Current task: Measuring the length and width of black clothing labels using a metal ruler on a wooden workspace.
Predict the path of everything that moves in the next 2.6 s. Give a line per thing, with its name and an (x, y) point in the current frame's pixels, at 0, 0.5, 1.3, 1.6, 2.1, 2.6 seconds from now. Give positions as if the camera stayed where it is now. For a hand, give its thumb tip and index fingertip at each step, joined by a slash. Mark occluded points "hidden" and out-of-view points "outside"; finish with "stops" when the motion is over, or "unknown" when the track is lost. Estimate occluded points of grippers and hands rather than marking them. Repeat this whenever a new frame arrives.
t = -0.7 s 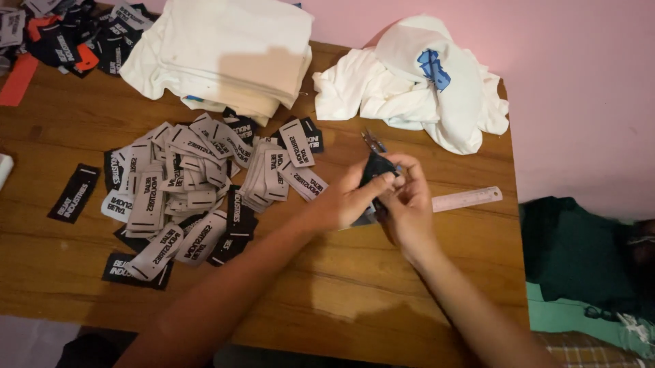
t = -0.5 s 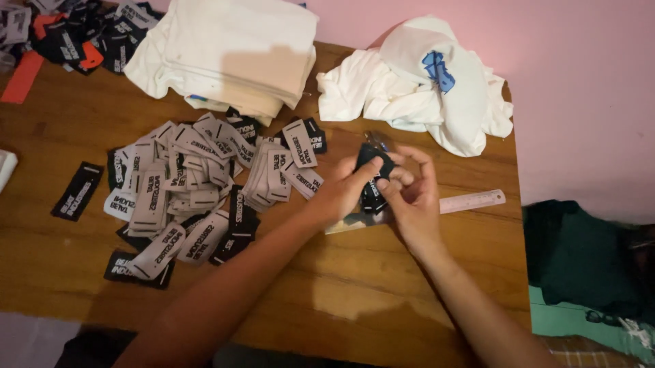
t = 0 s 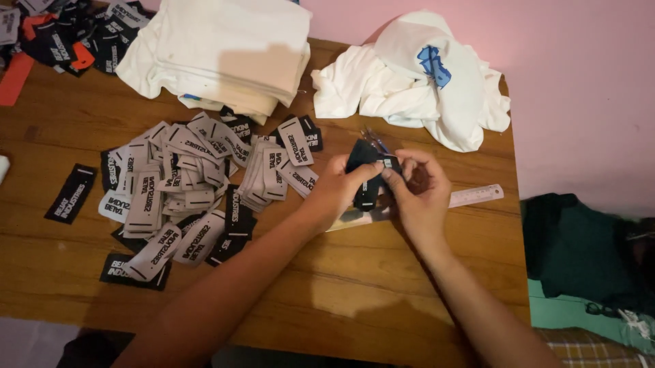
left hand: (380, 165)/(374, 180) (385, 164)/(379, 174) (378, 161)/(369, 161) (379, 159)/(368, 156) (384, 164)/(370, 155) (381, 158)/(371, 170)
right hand: (382, 169)/(397, 152) (388, 164)/(399, 147) (384, 170)/(389, 167) (397, 165)/(400, 165) (377, 175)/(387, 168) (391, 164)/(395, 156)

